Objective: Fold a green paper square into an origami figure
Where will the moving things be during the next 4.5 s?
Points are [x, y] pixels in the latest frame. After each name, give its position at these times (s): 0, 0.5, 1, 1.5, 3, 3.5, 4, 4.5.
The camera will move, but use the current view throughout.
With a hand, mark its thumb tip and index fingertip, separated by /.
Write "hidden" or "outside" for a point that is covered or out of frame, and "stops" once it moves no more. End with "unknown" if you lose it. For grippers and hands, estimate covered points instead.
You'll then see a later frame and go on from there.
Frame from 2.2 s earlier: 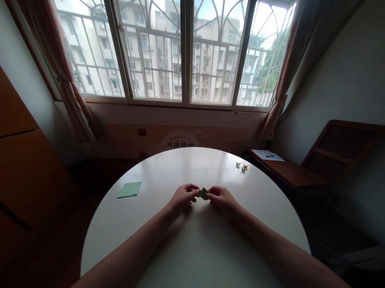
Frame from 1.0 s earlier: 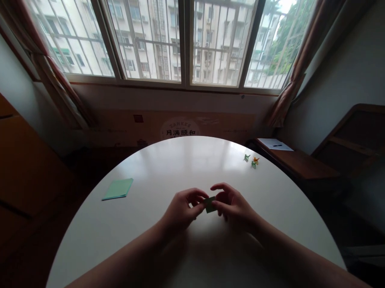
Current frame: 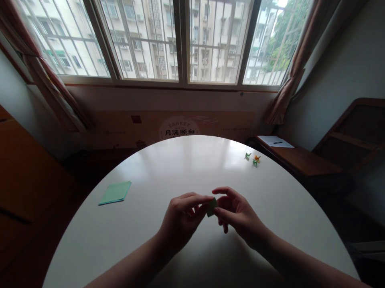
folded green origami paper: [211, 207] [211, 206] [210, 205] [209, 205] [207, 212] [207, 211] [212, 220] [216, 228]
left hand: [210, 207]/[216, 201] [209, 205]/[213, 202] [208, 205]/[212, 199] [209, 200]/[208, 195] [209, 201]/[210, 217] [211, 210]/[211, 214] [203, 219]/[208, 217] [208, 232]/[217, 238]
right hand: [213, 210]/[213, 196] [214, 208]/[218, 198] [214, 207]/[216, 199] [213, 210]/[211, 206] [212, 212]/[210, 206] [211, 216]/[210, 214] [219, 224]/[216, 227] [223, 227]/[219, 229]

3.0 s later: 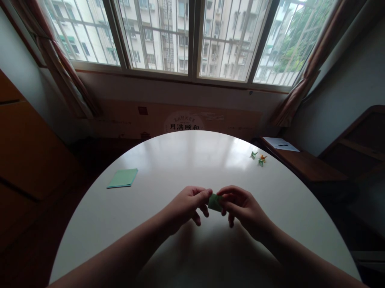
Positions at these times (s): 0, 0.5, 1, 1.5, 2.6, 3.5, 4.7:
folded green origami paper: [215, 202] [214, 201] [217, 211] [221, 219] [224, 224] stops
left hand: [218, 192]/[216, 207] [219, 200]/[217, 205] [209, 210]/[213, 208] [213, 222]/[222, 228] [217, 236]/[231, 241] [215, 236]/[230, 239] [214, 233]/[230, 235]
right hand: [219, 203]/[217, 197] [218, 207]/[217, 205] [224, 216]/[221, 217] [228, 218]/[223, 220] [232, 225]/[229, 227] stops

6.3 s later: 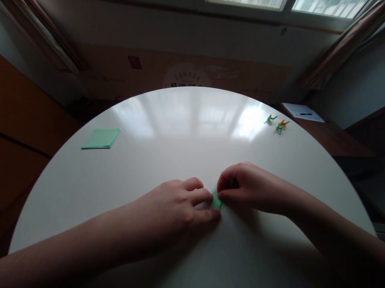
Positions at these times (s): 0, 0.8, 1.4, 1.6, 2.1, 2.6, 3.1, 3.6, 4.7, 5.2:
left hand: [200, 217]/[219, 220] [201, 214]/[219, 210] [200, 215]/[218, 213] [200, 214]/[218, 214] [200, 214]/[217, 216] [199, 216]/[218, 218] [200, 215]/[222, 215] [200, 217]/[222, 214] [203, 211]/[218, 200] [200, 223]/[215, 210]
right hand: [224, 196]/[221, 201] [224, 196]/[223, 201] [226, 196]/[222, 204] [225, 195]/[227, 202] [223, 196]/[230, 203] [223, 196]/[227, 203] [221, 194]/[227, 201] [223, 194]/[228, 193] [226, 200]/[232, 209] [223, 202]/[229, 212]

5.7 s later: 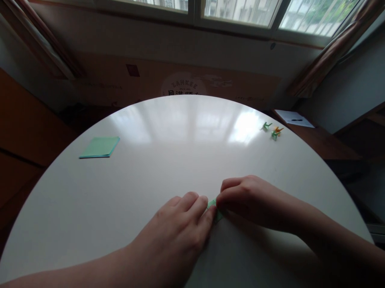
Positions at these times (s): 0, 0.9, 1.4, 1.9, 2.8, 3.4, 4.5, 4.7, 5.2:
left hand: [201, 231]/[215, 215] [205, 234]/[218, 211] [206, 234]/[219, 212] [209, 214]/[209, 213] [211, 226]/[220, 227] [204, 213]/[218, 215] [204, 218]/[216, 214] [203, 219]/[215, 212] [214, 225]/[218, 208]
right hand: [226, 205]/[223, 215] [227, 205]/[221, 213] [239, 209]/[251, 225] [227, 201]/[216, 194] [226, 202]/[227, 204] [225, 206]/[229, 210] [226, 203]/[231, 208] [225, 199]/[230, 204] [231, 209]/[228, 207]

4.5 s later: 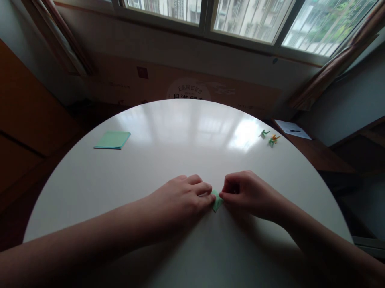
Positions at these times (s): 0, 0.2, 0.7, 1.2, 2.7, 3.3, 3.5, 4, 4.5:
left hand: [204, 207]/[215, 206] [204, 208]/[215, 204] [213, 214]/[217, 201] [208, 210]/[219, 208] [205, 213]/[212, 212] [207, 213]/[216, 213] [207, 209]/[212, 214] [209, 208]/[217, 209] [212, 200]/[210, 206]
right hand: [224, 197]/[229, 201] [224, 193]/[228, 198] [229, 201]/[226, 200] [227, 198]/[223, 197] [224, 210]/[219, 205] [222, 210]/[219, 207] [222, 210]/[219, 206] [222, 207]/[219, 205] [223, 202]/[221, 204]

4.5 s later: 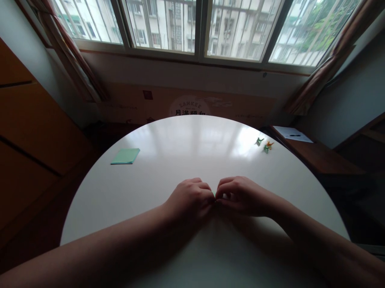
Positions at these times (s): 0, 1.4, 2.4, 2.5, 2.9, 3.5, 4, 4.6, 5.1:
left hand: [212, 203]/[210, 208] [213, 211]/[216, 217] [213, 210]/[216, 213] [212, 210]/[216, 213] [213, 211]/[213, 215] [213, 210]/[216, 213] [211, 216]/[220, 210] [213, 218]/[222, 206] [212, 221]/[217, 211]
right hand: [221, 203]/[219, 205] [220, 202]/[224, 205] [221, 202]/[219, 208] [222, 202]/[219, 208] [222, 203]/[220, 207] [223, 202]/[220, 204] [226, 193]/[225, 195] [225, 202]/[221, 206] [225, 203]/[219, 206]

